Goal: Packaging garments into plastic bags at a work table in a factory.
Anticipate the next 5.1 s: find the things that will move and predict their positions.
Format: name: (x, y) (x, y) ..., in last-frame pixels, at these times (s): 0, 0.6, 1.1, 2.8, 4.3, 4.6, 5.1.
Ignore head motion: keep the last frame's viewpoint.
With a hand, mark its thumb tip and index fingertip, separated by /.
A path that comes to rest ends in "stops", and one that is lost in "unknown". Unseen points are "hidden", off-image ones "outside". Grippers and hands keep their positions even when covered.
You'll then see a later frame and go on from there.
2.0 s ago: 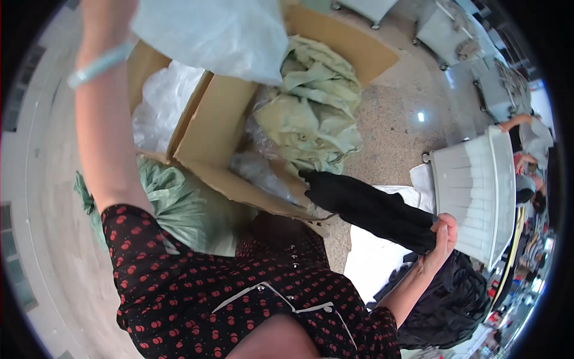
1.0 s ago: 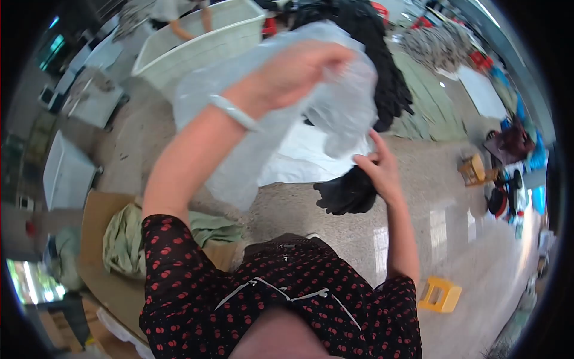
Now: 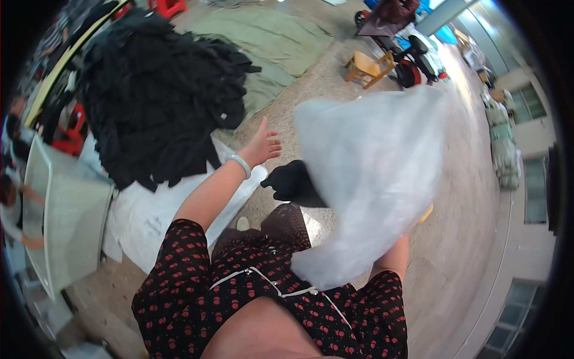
clear plastic bag: (372, 171) (322, 68) (313, 13) outside outside outside outside
black garment: (294, 184) (354, 86) (344, 26) outside outside outside outside
left hand: (261, 119)/(276, 130) (310, 43)/(307, 45) (259, 12)/(259, 19) outside outside outside outside
right hand: (350, 223)/(348, 197) (341, 60)/(339, 61) (341, 17)/(343, 19) outside outside outside outside

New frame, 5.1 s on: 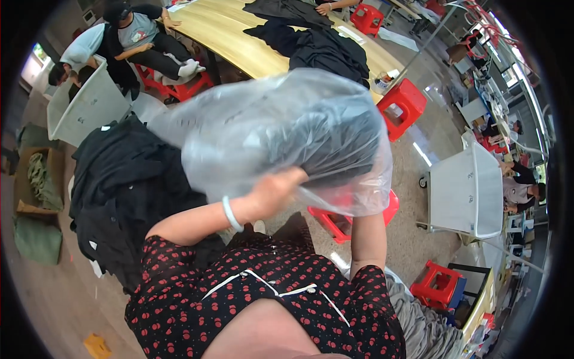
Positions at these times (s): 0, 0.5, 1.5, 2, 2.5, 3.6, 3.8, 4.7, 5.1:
clear plastic bag: (278, 139) (343, 32) (259, 8) (232, 3) outside (242, 10) (249, 13) (237, 30) (244, 37)
black garment: (323, 144) (330, 24) (274, 14) (253, 13) (260, 1) (255, 7) (264, 10) (238, 30) (248, 38)
left hand: (294, 193)/(303, 179) (313, 135)/(322, 124) (234, 25)/(235, 30) outside outside outside outside (225, 62)/(223, 48) (236, 62)/(236, 56)
right hand: (349, 120)/(342, 107) (286, 45)/(283, 33) (287, 43)/(289, 44) unknown

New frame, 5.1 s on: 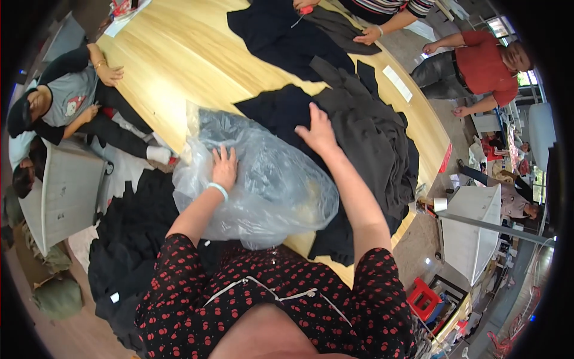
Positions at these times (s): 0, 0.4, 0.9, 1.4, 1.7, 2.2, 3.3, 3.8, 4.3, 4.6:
clear plastic bag: (253, 180) (253, 140) (249, 135) (249, 135) (249, 135) (233, 129) (264, 101) (271, 105) (255, 130) (264, 118)
black garment: (256, 153) (275, 122) (274, 119) (274, 119) (274, 119) (274, 119) (266, 114) (260, 130) (337, 108) (397, 83)
navy blue garment: (283, 109) (312, 97) (384, 119) (430, 146) (381, 183) (463, 115) stops
left hand: (236, 162)/(232, 148) (249, 121)/(251, 115) (285, 156)/(284, 140) (338, 130)/(343, 146) (347, 151)/(353, 154) (247, 154)/(245, 142) (266, 98)/(260, 105) (272, 81)/(272, 83) (238, 130)/(229, 111) (211, 126)/(213, 114)
right hand: (301, 131)/(312, 108) (331, 108)/(334, 101) (422, 129)/(423, 117) (476, 183)/(474, 162) (436, 203)/(434, 189) (237, 136)/(239, 127) (267, 122)/(277, 113) (272, 136)/(272, 130) (386, 111)/(384, 102) (477, 98)/(470, 83)

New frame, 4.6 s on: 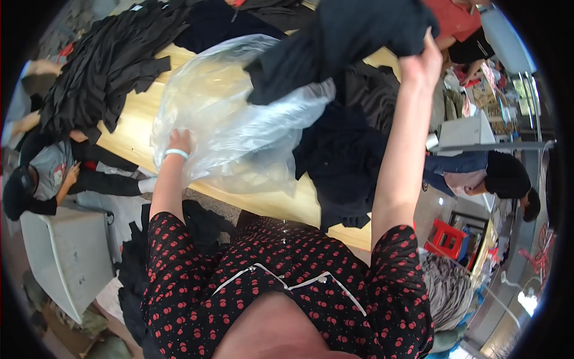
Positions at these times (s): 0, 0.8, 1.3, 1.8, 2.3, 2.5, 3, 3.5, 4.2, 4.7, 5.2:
clear plastic bag: (233, 117) (218, 105) (240, 111) (214, 117) (206, 114) (200, 109) (201, 101) (208, 99) (239, 86) (221, 116) (240, 109)
black garment: (345, 40) (339, 74) (339, 74) (339, 74) (339, 74) (339, 74) (339, 74) (339, 74) (330, 111) (344, 136) (357, 142)
left hand: (187, 142)/(186, 130) (251, 134)/(243, 116) (268, 143)/(268, 122) (224, 149)/(225, 134) (234, 166)/(235, 160) (234, 168)/(234, 160) (235, 163)/(235, 155) (231, 160)/(231, 151) (219, 141)/(222, 136) (194, 154)/(193, 154) (230, 138)/(224, 120)
right hand: (425, 29)/(413, 17) (362, 126)/(367, 113) (381, 147)/(385, 141) (357, 163)/(357, 157) (289, 80)/(293, 69) (270, 63)/(291, 44) (299, 15)/(320, 28) (287, 69)/(291, 51) (328, 162)/(327, 159) (382, 119)/(400, 119) (407, 141)/(402, 134)

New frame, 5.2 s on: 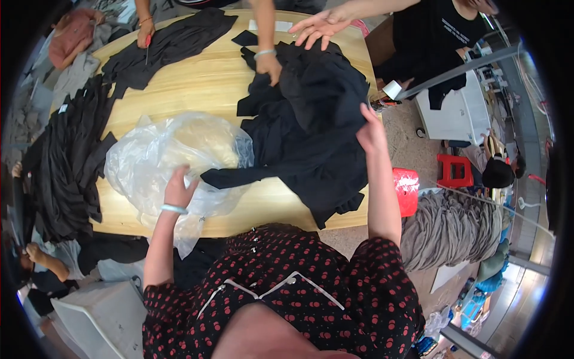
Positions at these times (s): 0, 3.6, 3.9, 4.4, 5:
clear plastic bag: (175, 166) hidden (144, 129) (215, 138) (209, 140)
black garment: (314, 130) (299, 164) (299, 164) (299, 164) (283, 167)
right hand: (366, 108)/(358, 101) (340, 216)/(337, 209) (367, 191)/(373, 181) (360, 177)/(360, 170) (277, 177)/(268, 165)

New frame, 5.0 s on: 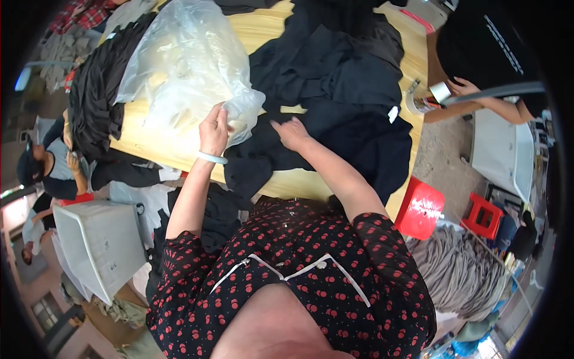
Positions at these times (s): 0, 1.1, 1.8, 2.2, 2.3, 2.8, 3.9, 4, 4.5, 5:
clear plastic bag: (188, 76) (181, 100) (222, 161) stops
navy blue garment: (372, 153) (372, 153) (384, 169) (407, 197) (402, 195) (372, 163) (440, 139) (437, 138) (396, 160) (412, 170)
left hand: (223, 111)/(226, 108) (281, 163)/(277, 156) (343, 163)/(339, 161) (383, 129)/(380, 144) (388, 122)/(391, 137) (293, 102)/(286, 102) (387, 19)/(385, 13) (375, 25)/(372, 15) (355, 111)/(349, 103) (400, 113)/(397, 110)
right hand: (281, 139)/(274, 125) (375, 167)/(388, 151) (409, 151)/(406, 138) (423, 168)/(421, 142) (415, 165)/(410, 145) (413, 121)/(406, 114) (506, 111)/(507, 101) (509, 114)/(510, 105) (451, 134)/(453, 126) (449, 151)/(453, 143)

